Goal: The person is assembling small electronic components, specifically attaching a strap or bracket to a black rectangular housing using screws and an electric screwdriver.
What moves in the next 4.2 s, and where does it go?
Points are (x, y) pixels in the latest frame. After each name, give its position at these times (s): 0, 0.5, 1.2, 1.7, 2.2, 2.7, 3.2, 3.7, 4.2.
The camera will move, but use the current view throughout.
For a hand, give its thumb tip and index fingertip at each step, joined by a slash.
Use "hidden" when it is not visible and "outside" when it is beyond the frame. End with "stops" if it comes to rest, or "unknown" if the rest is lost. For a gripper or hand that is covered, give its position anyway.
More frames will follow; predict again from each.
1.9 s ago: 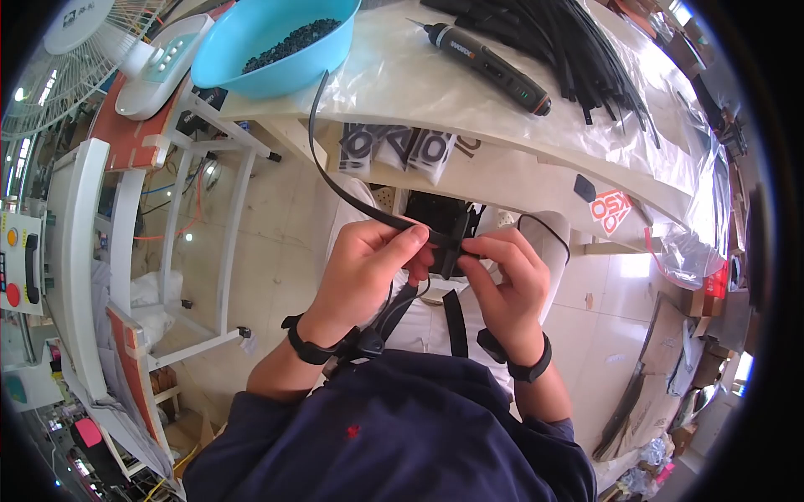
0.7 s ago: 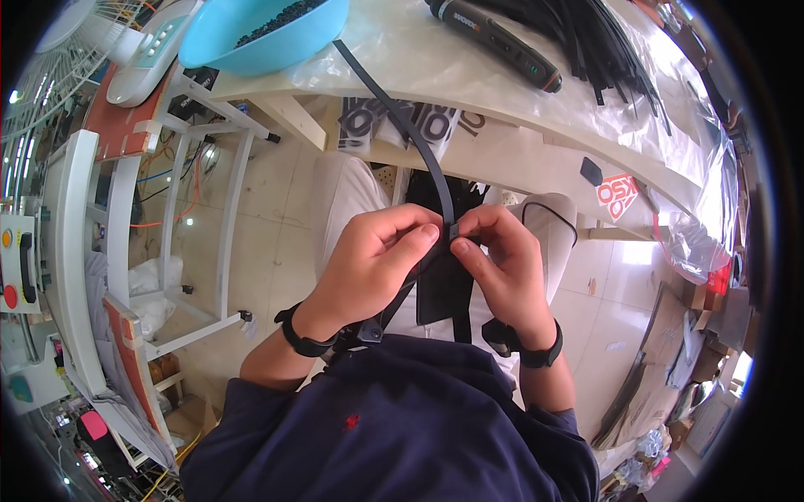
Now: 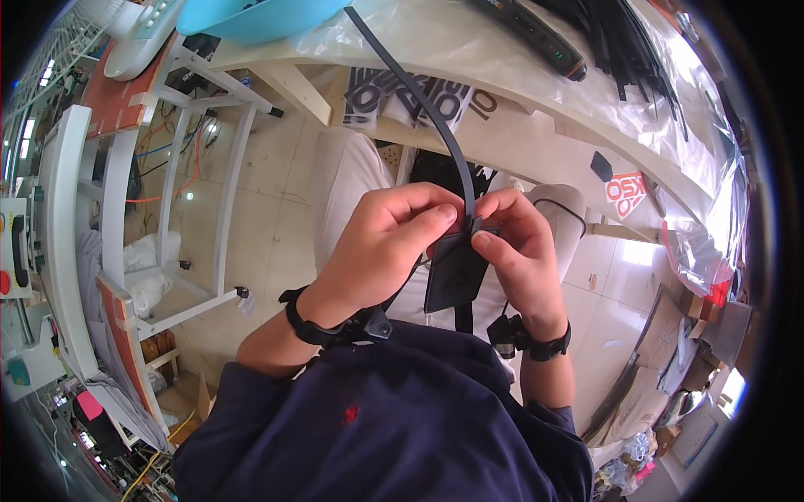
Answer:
black rectangular tag housing: (455, 272) (473, 269) (455, 274) (456, 278) (456, 277) (452, 274) (451, 275) (448, 265) (452, 258)
black strap: (427, 103) (435, 97) (440, 114) (451, 122) (444, 123) (436, 122) (437, 118) (443, 122) (443, 121)
left hand: (445, 213)/(458, 212) (428, 202)/(456, 197) (427, 215)/(437, 205) (429, 210)/(442, 203) (439, 219)/(454, 218) (430, 223)/(441, 213) (434, 226)/(439, 209) (434, 217)/(441, 202) (437, 215)/(443, 202)
right hand: (475, 239)/(480, 212) (482, 228)/(478, 210) (461, 241)/(459, 220) (462, 236)/(456, 224) (464, 239)/(461, 220) (458, 238)/(458, 226) (453, 231)/(451, 226) (450, 226)/(449, 219) (450, 223)/(459, 210)

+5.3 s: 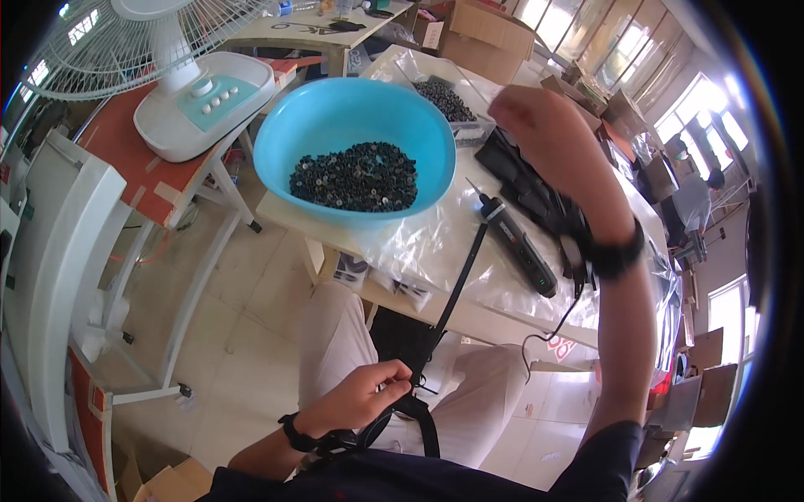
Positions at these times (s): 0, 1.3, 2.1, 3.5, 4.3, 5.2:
black rectangular tag housing: (410, 404) (397, 399) (468, 415) (500, 402) (496, 397) hidden
black strap: (455, 296) (438, 285) (459, 314) (471, 341) (451, 345) (437, 351)
small metal screw: hidden hidden (504, 391) hidden (483, 408) (471, 414)
left hand: (408, 386)/(410, 387) (395, 378)/(399, 377) (452, 379)/(458, 378) (485, 406)/(479, 403) (472, 412)/(473, 409) (464, 417)/(466, 414)
right hand: (504, 112)/(502, 111) (464, 111)/(459, 108) (508, 393)/(505, 382) (494, 409)/(509, 409) (473, 411)/(494, 421) (468, 409)/(480, 410)

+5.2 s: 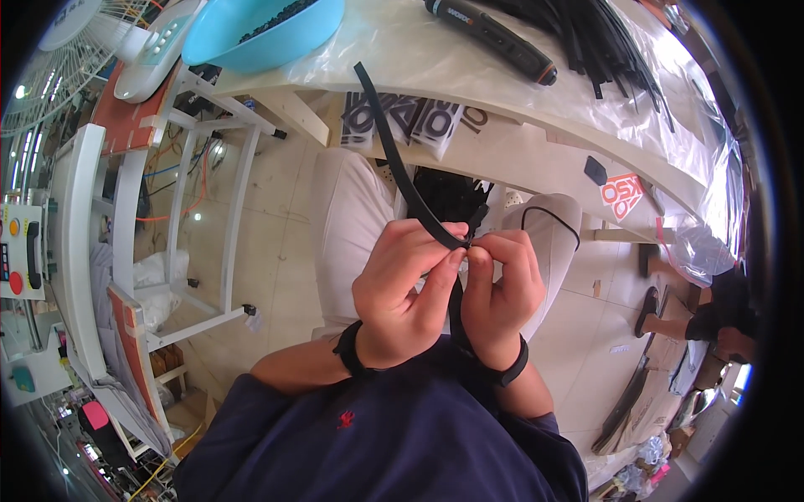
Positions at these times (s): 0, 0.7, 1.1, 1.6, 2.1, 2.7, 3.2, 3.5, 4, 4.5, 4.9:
black rectangular tag housing: hidden (448, 217) (437, 220) (424, 223) (365, 264) (326, 280) (354, 280) (352, 281) (350, 281) (351, 277) (356, 274)
black strap: (392, 157) (372, 149) (398, 133) (385, 110) (330, 122) (380, 127) (434, 136) (430, 142) (436, 150) stops
electric screwdriver: (494, 39) (494, 39) (494, 39) (494, 39) (476, 20) (486, 279) (477, 268) (474, 268) stops
small metal screw: (466, 247) (442, 237) hidden hidden hidden hidden (364, 214) (361, 217) (362, 225) (361, 222) (365, 219)
left hand: (453, 249)/(452, 243) (426, 231)/(419, 228) (430, 232)/(424, 229) (404, 222)/(402, 208) (327, 209)/(349, 192) (333, 198)/(337, 204) (340, 202)/(361, 212) (334, 204)/(360, 213) (338, 216)/(365, 222) (345, 212)/(364, 220) (354, 207)/(370, 218)
right hand: (462, 241)/(479, 241) (448, 241)/(453, 235) (441, 243)/(447, 240) (462, 190)/(460, 200) (484, 37)/(514, 38) (509, 322)/(502, 281) (504, 308)/(503, 269) (502, 307)/(502, 269) (498, 305)/(503, 269) (493, 304)/(498, 266) (492, 300)/(497, 262)

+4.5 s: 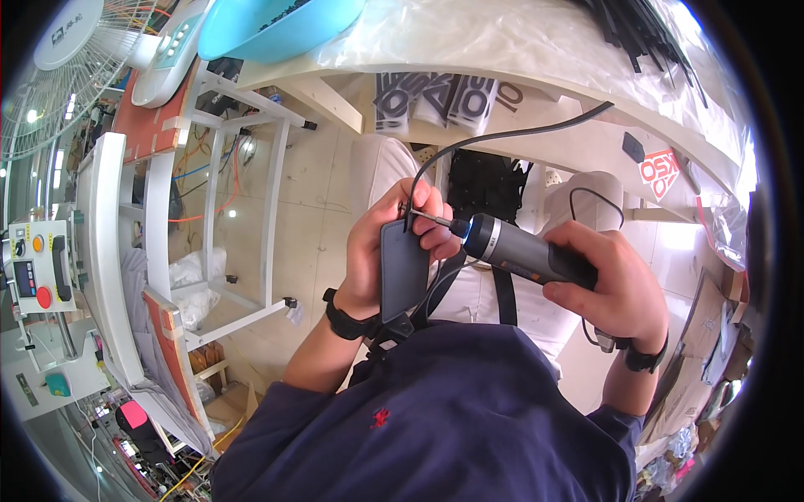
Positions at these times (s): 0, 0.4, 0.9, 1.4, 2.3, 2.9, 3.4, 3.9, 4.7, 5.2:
black rectangular tag housing: (403, 269) (408, 265) (417, 260) (398, 248) (409, 249) (405, 239) (405, 238) (406, 237) (442, 230) hidden
black strap: (490, 136) (490, 131) (429, 156) (469, 116) (483, 171) (469, 179) (465, 184) (462, 187) (478, 166) hidden
electric screwdriver: (523, 252) (524, 250) (523, 226) (519, 249) (503, 243) (481, 240) (478, 239) (476, 238) (549, 264) (588, 218)
left hand: (394, 200)/(414, 208) (402, 194)/(420, 204) (403, 189)/(434, 174) (396, 174)/(434, 184) (400, 175)/(443, 185) (397, 174)/(423, 181) (399, 173)/(422, 184) (396, 172)/(429, 190) (451, 178)/(462, 185) (484, 143)/(502, 139)
right hand: (549, 292)/(553, 252) (548, 288)/(551, 247) (547, 269)/(553, 227) (542, 290)/(546, 247) (532, 285)/(542, 248) (525, 270)/(526, 245) (522, 270)/(524, 245) (521, 275)/(521, 240) (555, 295)/(570, 268) (591, 267)/(609, 223)

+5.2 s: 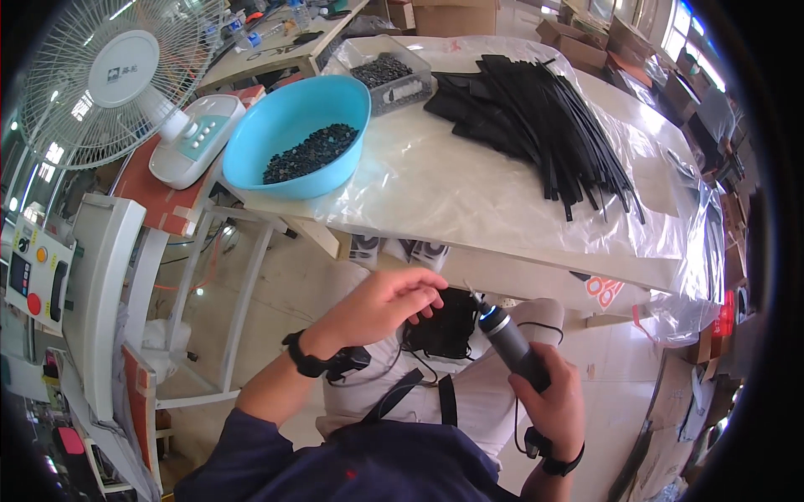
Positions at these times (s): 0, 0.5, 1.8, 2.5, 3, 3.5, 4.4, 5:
electric screwdriver: (511, 345) (460, 188) (475, 169) stops
black rectangular tag housing: hidden hidden hidden (497, 124) (501, 166) (411, 301) (427, 384) (414, 401)
black strap: hidden hidden hidden hidden (531, 106) (448, 290) (446, 325) (427, 366)
left hand: (429, 294)/(445, 289) (321, 149)/(327, 146) (371, 171)/(371, 167) (424, 292)/(438, 287) (451, 274)/(461, 257) (411, 306)/(420, 309) (427, 394)/(435, 379) (413, 405)/(420, 398)
right hand: (512, 382)/(530, 347) (474, 212)/(488, 190) (502, 153)/(505, 141) (524, 97)/(523, 90) (560, 161)/(550, 150) (451, 339)/(448, 333) (450, 341)/(434, 340) (446, 363)/(443, 369)

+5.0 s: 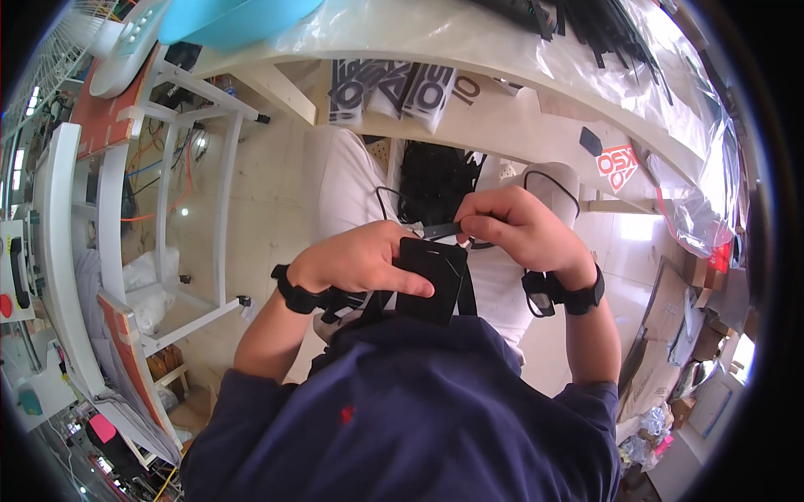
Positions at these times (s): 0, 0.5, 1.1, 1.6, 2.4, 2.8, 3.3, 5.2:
black rectangular tag housing: (431, 279) (431, 288) (431, 297) (430, 277) (426, 277) (453, 294) (462, 323) (452, 280)
black strap: (445, 230) (458, 256) (439, 285) (451, 251) (464, 263) (492, 206) (494, 301) (494, 263)
left hand: (430, 285)/(437, 275) (424, 305)/(427, 296) (430, 307)/(420, 303) (428, 291)/(420, 286) (414, 239)/(431, 241) (439, 270)/(453, 263) (467, 299)/(473, 287) (463, 284)/(467, 256)
right hand: (469, 225)/(465, 235) (472, 248)/(474, 262) (462, 272)/(454, 274) (441, 276)/(437, 225) (469, 262)/(459, 254) (492, 286)/(478, 270) (496, 316)/(500, 313) (480, 274)/(489, 258)

